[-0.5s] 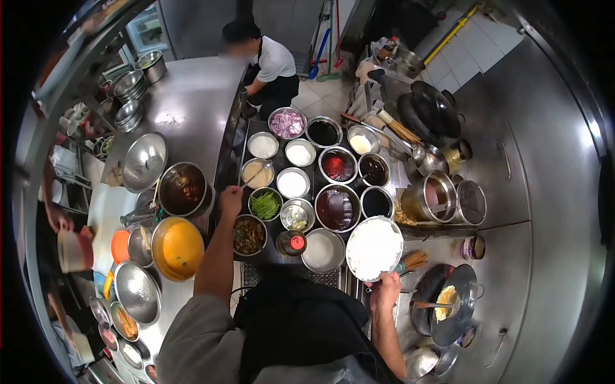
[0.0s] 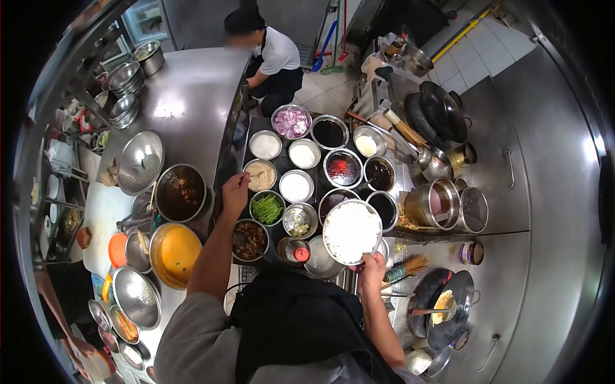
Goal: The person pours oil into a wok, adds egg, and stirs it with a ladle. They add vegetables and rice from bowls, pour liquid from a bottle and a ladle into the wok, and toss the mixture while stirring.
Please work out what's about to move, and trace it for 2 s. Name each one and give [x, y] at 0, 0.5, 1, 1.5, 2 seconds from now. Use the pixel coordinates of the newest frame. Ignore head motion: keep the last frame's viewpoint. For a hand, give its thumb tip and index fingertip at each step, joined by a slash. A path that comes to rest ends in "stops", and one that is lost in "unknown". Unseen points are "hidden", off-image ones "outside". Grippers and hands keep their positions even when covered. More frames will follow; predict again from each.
metal bowl of white rice: [352, 231] [324, 210] [306, 197] [330, 211] [331, 206]
small metal seasoning spoon: [254, 176] [252, 180] [266, 161] [307, 155] [302, 159]
left hand: [247, 177]/[247, 175] [230, 177]/[235, 177] [245, 168]/[247, 165] [301, 155]/[300, 153] [284, 149]/[287, 151]
right hand: [365, 254]/[365, 255] [340, 228]/[343, 231] [324, 210]/[325, 215] [344, 230]/[346, 234] [345, 225]/[346, 229]

